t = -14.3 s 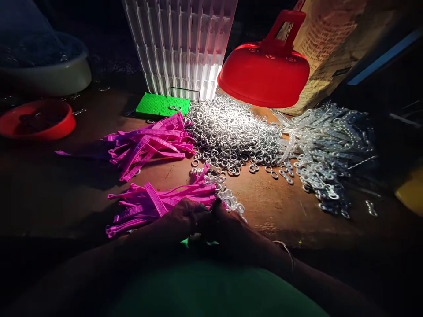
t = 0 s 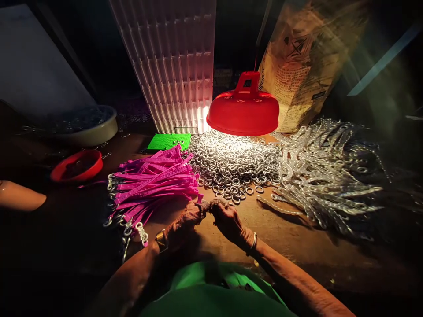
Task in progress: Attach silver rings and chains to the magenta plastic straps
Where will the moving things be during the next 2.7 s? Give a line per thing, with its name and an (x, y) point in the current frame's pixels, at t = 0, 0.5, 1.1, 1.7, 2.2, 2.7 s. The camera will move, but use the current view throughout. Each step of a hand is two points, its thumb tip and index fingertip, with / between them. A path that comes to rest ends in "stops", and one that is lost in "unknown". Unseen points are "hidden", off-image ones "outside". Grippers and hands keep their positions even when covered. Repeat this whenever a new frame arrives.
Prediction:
magenta strap with silver clasp: hidden (200, 199) (159, 238) (178, 249) (150, 256) (148, 258)
left hand: (210, 209)/(203, 213) (199, 193)/(209, 198) (208, 201)/(210, 206) (215, 213)/(209, 221) (219, 240)/(216, 255) (222, 247)/(216, 258)
right hand: (215, 211)/(210, 212) (226, 182)/(226, 180) (215, 193)/(223, 199) (215, 228)/(214, 221) (219, 261)/(224, 250) (219, 259)/(225, 255)

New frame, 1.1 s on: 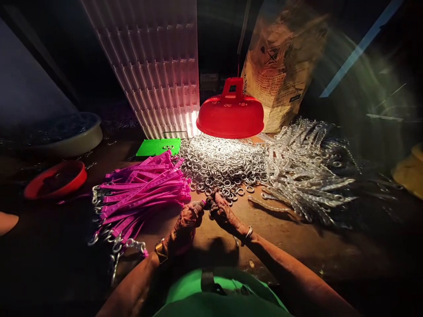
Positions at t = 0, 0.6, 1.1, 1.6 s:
magenta strap with silver clasp: (151, 252) (171, 262) (142, 274) (139, 277)
left hand: (201, 207)/(203, 212) (208, 219)/(203, 228) (214, 246)/(212, 263) (217, 254)/(211, 266)
right hand: (207, 198)/(215, 204) (209, 235)/(208, 227) (215, 268)/(220, 256) (215, 267)/(220, 262)

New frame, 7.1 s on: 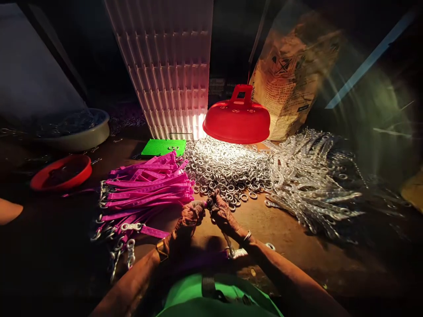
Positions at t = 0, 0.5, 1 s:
magenta strap with silver clasp: (157, 232) (166, 242) (154, 260)
left hand: (208, 202)/(206, 208) (209, 207)/(203, 215) (217, 263)/(212, 281)
right hand: (211, 203)/(208, 202) (208, 213)/(207, 209) (218, 264)/(218, 273)

